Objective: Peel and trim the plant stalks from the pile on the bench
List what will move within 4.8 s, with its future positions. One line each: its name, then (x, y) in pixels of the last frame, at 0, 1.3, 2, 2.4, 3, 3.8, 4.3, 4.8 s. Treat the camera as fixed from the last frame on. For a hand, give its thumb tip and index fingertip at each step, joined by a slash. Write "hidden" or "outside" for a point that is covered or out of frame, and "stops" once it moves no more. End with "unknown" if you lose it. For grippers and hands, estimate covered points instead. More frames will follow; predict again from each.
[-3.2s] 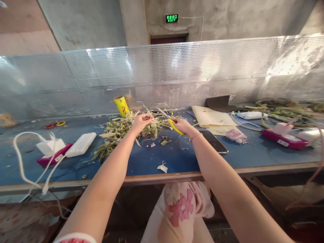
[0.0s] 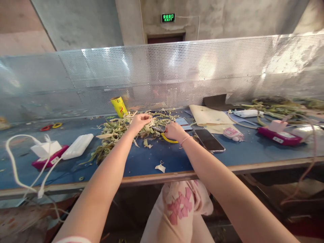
pale green plant stalk: (151, 120) (157, 119) (159, 119) (159, 120) (159, 120) (159, 121) (159, 124) (156, 124)
left hand: (153, 120)/(152, 118) (156, 121)/(157, 119) (156, 121)/(156, 120) (157, 122)/(155, 120) (159, 123)/(157, 121) (157, 126)/(157, 125) (158, 128)/(161, 122) (157, 126)/(161, 123)
right hand: (165, 133)/(166, 131) (159, 121)/(159, 122) (161, 119)/(162, 120) (160, 120)/(160, 122) (161, 121)/(161, 123) (162, 124)/(160, 117) (159, 127)/(159, 123) (157, 125)/(156, 123)

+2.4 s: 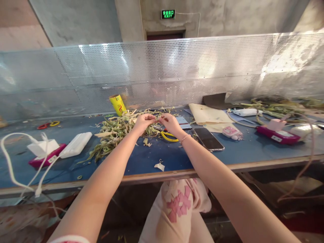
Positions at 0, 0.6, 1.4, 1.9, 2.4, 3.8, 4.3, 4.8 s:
left hand: (157, 120)/(155, 118) (158, 122)/(156, 119) (156, 125)/(156, 123) (157, 126)/(161, 120) (156, 125)/(160, 121) (158, 126)/(159, 126) (157, 124)/(158, 123) (156, 124)/(158, 123)
right hand: (159, 119)/(159, 121) (161, 120)/(160, 121) (162, 122)/(159, 116) (159, 125)/(159, 121) (157, 124)/(155, 122) (159, 119)/(157, 119) (228, 128)/(236, 136) (227, 130)/(232, 125)

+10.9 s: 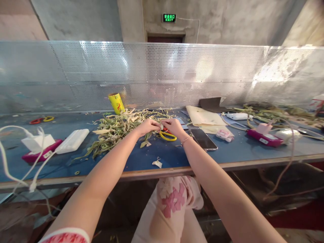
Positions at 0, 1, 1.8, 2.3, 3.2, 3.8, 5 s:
left hand: (160, 130)/(162, 129) (159, 129)/(161, 128) (158, 130)/(161, 129) (159, 131)/(161, 130) (159, 130)/(161, 130) (159, 129)/(161, 129) (161, 124)/(160, 123)

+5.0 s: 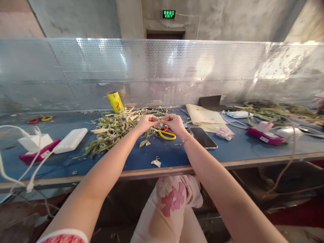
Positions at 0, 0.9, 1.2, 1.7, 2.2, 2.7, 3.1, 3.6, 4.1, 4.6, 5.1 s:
pale green plant stalk: (159, 121) (158, 122) (158, 123) (157, 122) (157, 121) (158, 119) (159, 119) (156, 121) (152, 124) (153, 124) (153, 127)
left hand: (160, 123)/(159, 121) (161, 120)/(159, 119) (162, 121)/(160, 120) (160, 117)/(157, 117) (156, 118)/(158, 117) (159, 120)/(159, 116) (159, 120)/(159, 116) (156, 118)/(152, 115) (154, 115)/(150, 113) (158, 119)/(156, 115) (159, 121)/(157, 118)
right hand: (159, 122)/(162, 120) (161, 118)/(163, 118) (161, 118)/(164, 118) (163, 116)/(168, 117) (163, 121)/(162, 121) (164, 121)/(161, 120) (164, 122)/(163, 120) (164, 120)/(163, 119) (160, 123)/(160, 121) (159, 124)/(157, 122) (158, 127)/(157, 124)

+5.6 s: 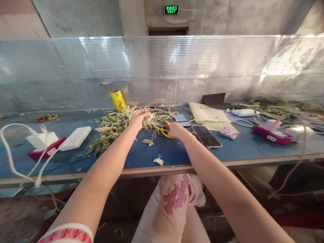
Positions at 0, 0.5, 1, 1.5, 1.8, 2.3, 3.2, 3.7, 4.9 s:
scissors with yellow and red handles: (165, 130) (165, 126) (168, 126) (169, 126) (169, 125) (168, 125) (171, 132) stops
pale green plant stalk: (147, 119) (145, 117) (145, 120) (146, 120) (147, 120) (147, 121) (152, 115) (160, 117) (163, 119)
left hand: (151, 113)/(148, 112) (147, 113)/(145, 111) (145, 115)/(145, 113) (146, 116)/(146, 115) (148, 118)/(148, 116) (148, 118)/(148, 116) (153, 112)/(152, 110) (163, 117)/(162, 114) (166, 121)/(163, 116)
right hand: (170, 132)/(170, 131) (165, 129)/(170, 125) (166, 129)/(172, 127) (168, 128)/(175, 127) (168, 127)/(175, 126) (169, 127)/(176, 126) (169, 119)/(169, 122) (161, 116)/(162, 118) (165, 115)/(165, 116)

